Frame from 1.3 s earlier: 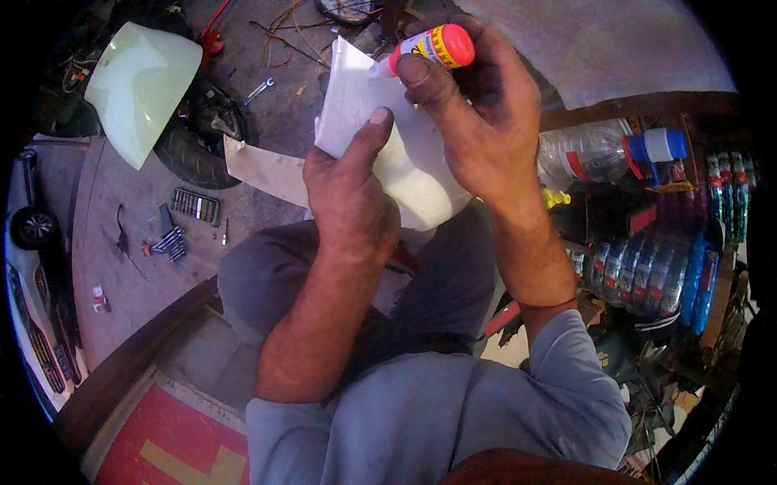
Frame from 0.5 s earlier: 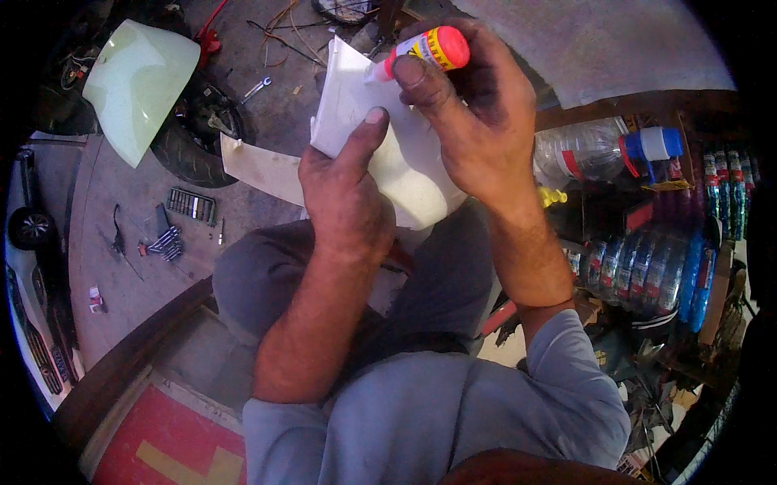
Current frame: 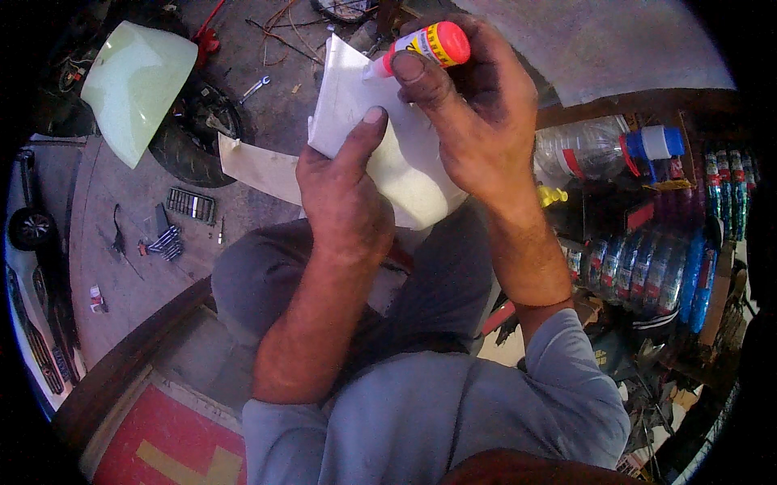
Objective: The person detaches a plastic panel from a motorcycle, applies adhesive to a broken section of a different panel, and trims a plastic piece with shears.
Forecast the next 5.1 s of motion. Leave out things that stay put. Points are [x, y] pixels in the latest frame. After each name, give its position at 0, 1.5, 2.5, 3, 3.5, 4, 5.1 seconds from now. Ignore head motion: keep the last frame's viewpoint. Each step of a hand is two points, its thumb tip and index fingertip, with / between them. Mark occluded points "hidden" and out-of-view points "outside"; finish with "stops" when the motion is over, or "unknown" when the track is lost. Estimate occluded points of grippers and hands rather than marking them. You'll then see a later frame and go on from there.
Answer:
small glue bottle with red base and yellow label: [426, 46] [435, 50] [430, 44] [432, 44] [432, 45] [437, 46] [442, 39]
right hand: [398, 61]/[426, 37] [406, 58]/[432, 41] [401, 48]/[431, 36] [404, 47]/[431, 35] [404, 48]/[433, 41] [408, 49]/[433, 43] [416, 38]/[435, 45]

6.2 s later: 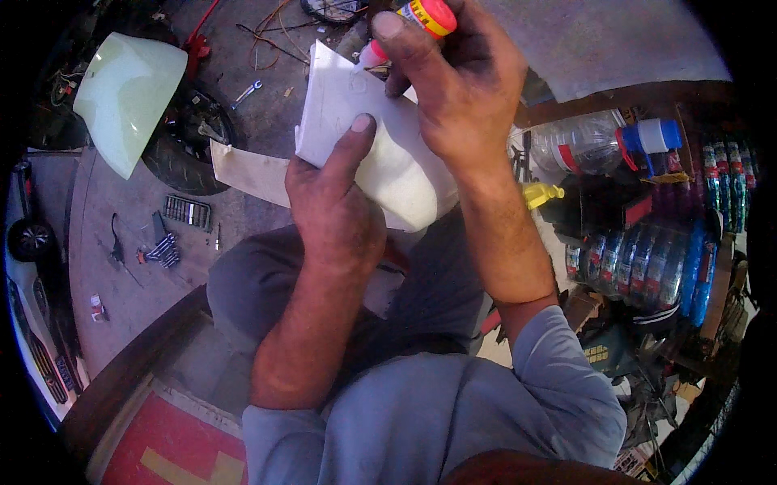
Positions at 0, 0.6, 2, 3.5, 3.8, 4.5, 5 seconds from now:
small glue bottle with red base and yellow label: [413, 22] [421, 29] [413, 31] [417, 29] [404, 33] [425, 30] [523, 156]
left hand: [364, 125]/[347, 97] [363, 125]/[349, 100] [362, 125]/[352, 99] [360, 124]/[348, 97] [360, 122]/[346, 97] [359, 126]/[345, 98] [333, 130]/[332, 105]
right hand: [386, 22]/[408, 30] [395, 28]/[415, 35] [384, 32]/[411, 34] [384, 31]/[407, 35] [376, 40]/[401, 34] [405, 29]/[418, 30] [532, 156]/[527, 138]

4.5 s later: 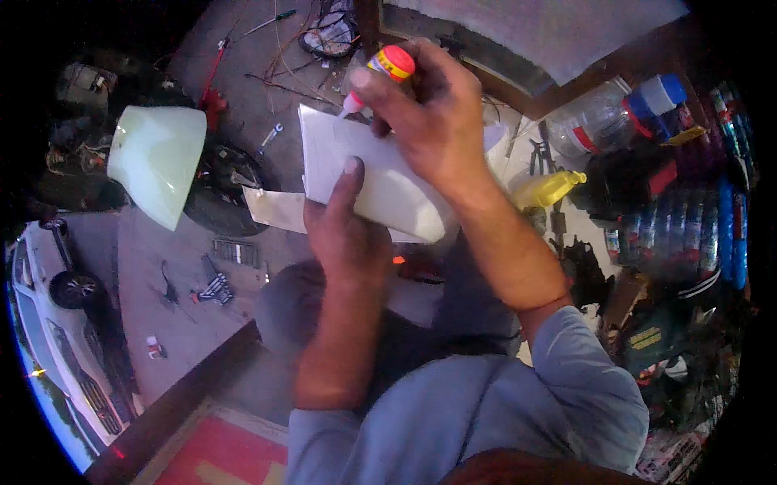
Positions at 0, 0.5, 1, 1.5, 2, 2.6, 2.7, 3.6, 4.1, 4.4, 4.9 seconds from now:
small glue bottle with red base and yellow label: [381, 72] [522, 152] [528, 163] [496, 174] hidden hidden hidden hidden hidden hidden hidden
white U-shaped plastic fairing panel: [391, 188] [411, 189] [404, 210] [363, 219] [366, 219] [364, 222] [359, 230] [411, 198] [428, 200] [442, 211] [444, 208]
left hand: [353, 166]/[341, 141] [333, 172]/[332, 149] [281, 212]/[281, 193] [227, 254]/[226, 236] [260, 228]/[262, 199] [257, 234]/[251, 183] [257, 242]/[243, 184] [295, 304]/[252, 214] [312, 326]/[267, 223] [316, 346]/[275, 250] [310, 345]/[303, 275]
right hand: [360, 79]/[379, 70] [529, 151]/[523, 134] [521, 162]/[526, 157] [494, 173]/[499, 168] [473, 175]/[477, 157] [432, 192]/[433, 173] [438, 195]/[442, 172] [484, 226]/[486, 189] [494, 248]/[504, 216] [492, 266]/[506, 231] [492, 279]/[506, 247]

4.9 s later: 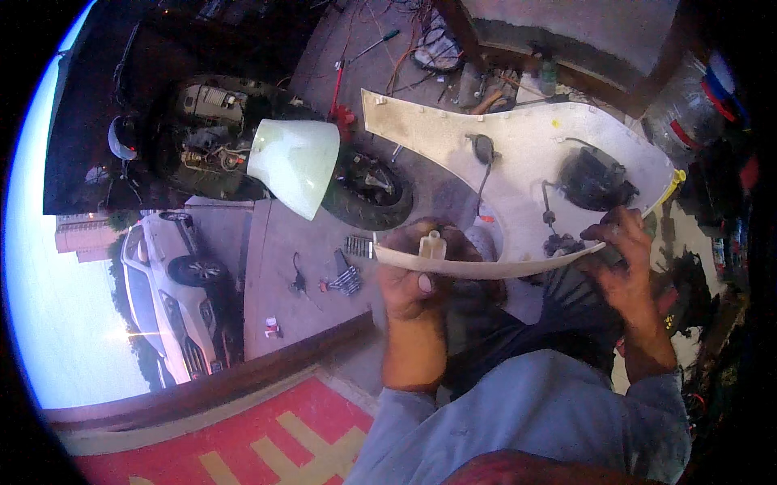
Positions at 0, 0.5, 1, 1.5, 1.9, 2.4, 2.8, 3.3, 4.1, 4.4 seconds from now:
white U-shaped plastic fairing panel: [524, 192] [537, 183] [544, 190] [538, 191] [536, 193] [542, 212] [540, 217] [542, 213] [547, 209] [549, 208]
left hand: [410, 285]/[410, 230] [406, 267]/[424, 236] [424, 292]/[428, 242] [427, 318]/[428, 258] [428, 317]/[430, 262] [405, 330]/[425, 334] [414, 350]/[437, 352] [418, 362]/[441, 354] [427, 337]/[448, 333] [413, 328]/[446, 334]
right hand: [581, 267]/[592, 235] [581, 270]/[595, 237] [581, 277]/[598, 242] [580, 281]/[597, 250] [582, 283]/[598, 251] [564, 315]/[578, 283] [566, 324]/[573, 289] [569, 324]/[574, 290] [567, 317]/[568, 286] [564, 305]/[559, 280]

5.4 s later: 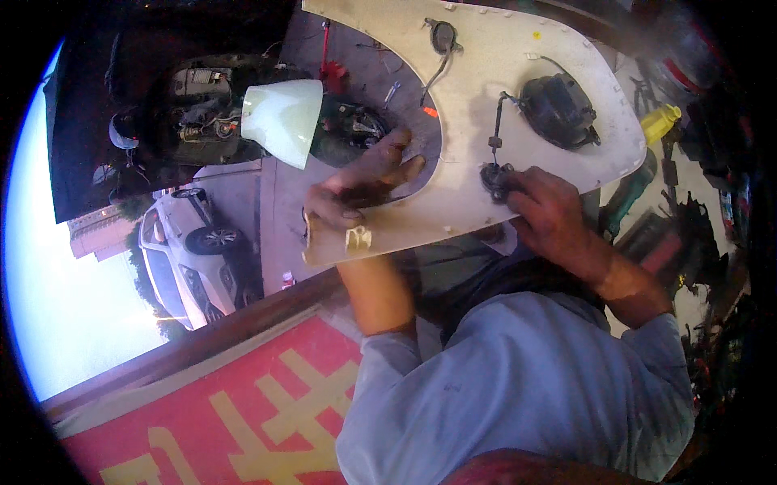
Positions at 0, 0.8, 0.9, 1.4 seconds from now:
white U-shaped plastic fairing panel: [480, 127] [481, 125] [478, 127] [424, 127]
left hand: [343, 219]/[354, 187] [329, 220]/[338, 196] [320, 221]/[331, 190] [223, 241]/[222, 180]
right hand: [520, 220]/[517, 201] [623, 102]/[618, 105] [624, 113]/[618, 114] [625, 131]/[609, 121]

